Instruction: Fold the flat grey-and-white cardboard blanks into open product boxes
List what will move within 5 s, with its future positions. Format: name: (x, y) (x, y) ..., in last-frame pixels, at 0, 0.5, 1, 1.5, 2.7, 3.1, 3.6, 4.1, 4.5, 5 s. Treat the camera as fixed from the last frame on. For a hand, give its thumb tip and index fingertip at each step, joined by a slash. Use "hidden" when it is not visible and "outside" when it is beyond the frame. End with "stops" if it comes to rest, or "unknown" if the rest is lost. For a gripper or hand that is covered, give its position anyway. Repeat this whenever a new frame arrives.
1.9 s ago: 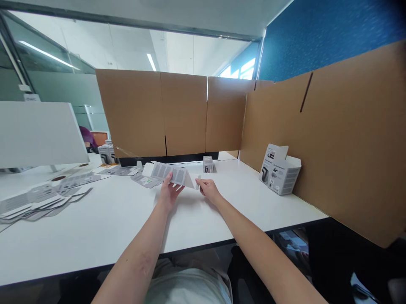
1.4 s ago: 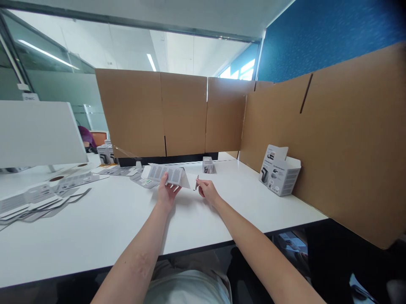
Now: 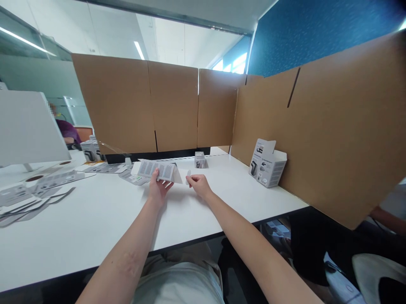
grey-and-white cardboard product box: (159, 171) (151, 173) (160, 171) (157, 173) (168, 172) (168, 172) (169, 173) stops
left hand: (159, 168)/(162, 169) (147, 171)/(154, 171) (159, 168)/(163, 169) (153, 171)/(161, 172) (171, 169)/(175, 173) stops
right hand: (184, 175)/(192, 187) (186, 173)/(191, 186) (185, 175)/(193, 187) (178, 187)/(183, 167) (180, 185)/(184, 169) (180, 185)/(184, 167) (179, 188)/(182, 167) (181, 184)/(183, 173) (179, 188)/(180, 174) (179, 187)/(180, 179)

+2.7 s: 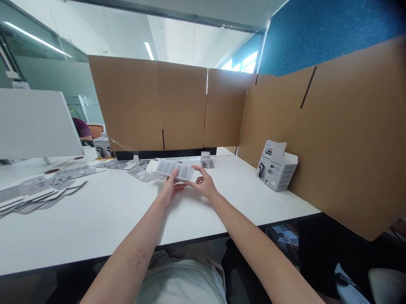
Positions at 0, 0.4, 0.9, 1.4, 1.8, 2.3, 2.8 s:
right hand: (186, 183)/(190, 168) (185, 184)/(190, 167) (184, 187)/(188, 166) (186, 182)/(189, 172) (185, 186)/(186, 173) (185, 185)/(186, 177) (187, 180)/(186, 173)

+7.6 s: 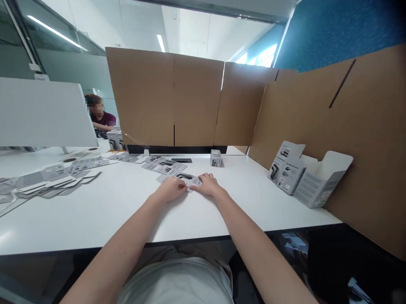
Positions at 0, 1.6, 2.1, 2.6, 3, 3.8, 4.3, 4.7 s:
grey-and-white cardboard box blank: (181, 179) (181, 180) (181, 180) (191, 170) (185, 155) (171, 166) (171, 166) (177, 168)
right hand: (189, 188)/(196, 178) (194, 186)/(203, 178) (194, 186)/(203, 178) (198, 174)/(199, 169) (201, 165)/(204, 163) (198, 165)/(194, 171) (190, 174)/(189, 169) (184, 186)/(184, 171)

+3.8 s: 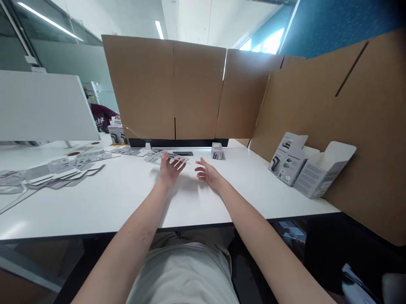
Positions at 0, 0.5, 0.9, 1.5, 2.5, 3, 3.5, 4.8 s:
grey-and-white cardboard box blank: (173, 158) (173, 158) (178, 159) (181, 161) (182, 160) (186, 164) (185, 165) (174, 160)
left hand: (166, 148)/(172, 157) (158, 150)/(169, 154) (166, 149)/(175, 156) (176, 151)/(177, 156) (187, 159)/(181, 158) (192, 164)/(185, 160) (186, 159)/(181, 159) (165, 153)/(165, 154)
right hand: (199, 157)/(195, 163) (191, 165)/(191, 161) (186, 177)/(185, 162) (184, 181)/(186, 163) (194, 163)/(199, 164) (188, 174)/(192, 172) (187, 176)/(190, 174) (188, 175)/(191, 169)

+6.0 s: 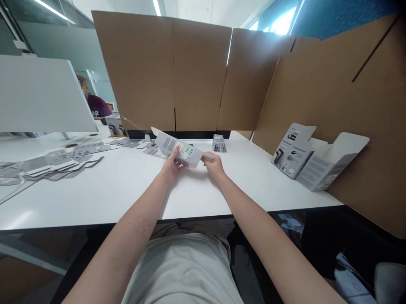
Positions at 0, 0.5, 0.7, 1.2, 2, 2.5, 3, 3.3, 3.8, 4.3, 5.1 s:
grey-and-white cardboard box blank: (180, 150) (177, 151) (175, 151) (179, 151) (186, 151) (186, 151) (180, 148) (184, 144) (176, 156) (173, 155) (180, 155)
left hand: (180, 146)/(180, 149) (170, 146)/(175, 148) (168, 146)/(173, 147) (175, 146)/(180, 148) (185, 149)/(190, 153) (184, 149)/(190, 153) (184, 149)/(180, 149) (182, 147)/(182, 150) (174, 145)/(177, 149) (169, 143)/(175, 147) (177, 143)/(183, 147)
right hand: (198, 155)/(200, 157) (193, 157)/(195, 158) (193, 157)/(195, 162) (192, 158)/(196, 164) (197, 162)/(199, 167) (196, 161)/(199, 168) (195, 154)/(196, 155) (197, 155)/(198, 161) (197, 163)/(192, 158) (191, 163)/(194, 162) (190, 165)/(195, 170)

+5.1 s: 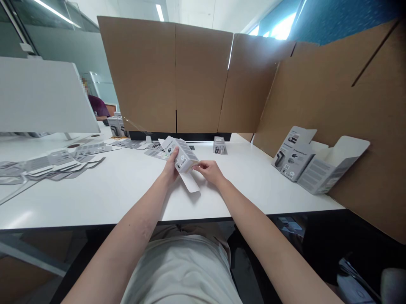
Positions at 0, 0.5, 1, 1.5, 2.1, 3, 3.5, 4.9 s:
grey-and-white cardboard box blank: (181, 157) (181, 157) (184, 158) (184, 157) (181, 150) (170, 148) (177, 148) (173, 150)
left hand: (178, 145)/(184, 149) (177, 145)/(183, 148) (185, 149)/(189, 153) (184, 148)/(189, 153) (172, 143)/(181, 147) (173, 146)/(175, 146) (180, 148)/(184, 149) (174, 146)/(182, 150)
right hand: (191, 166)/(196, 172) (190, 165)/(195, 172) (192, 163)/(197, 175) (192, 163)/(197, 175) (191, 164)/(200, 170) (198, 165)/(201, 171) (200, 165)/(203, 171) (196, 158)/(198, 173)

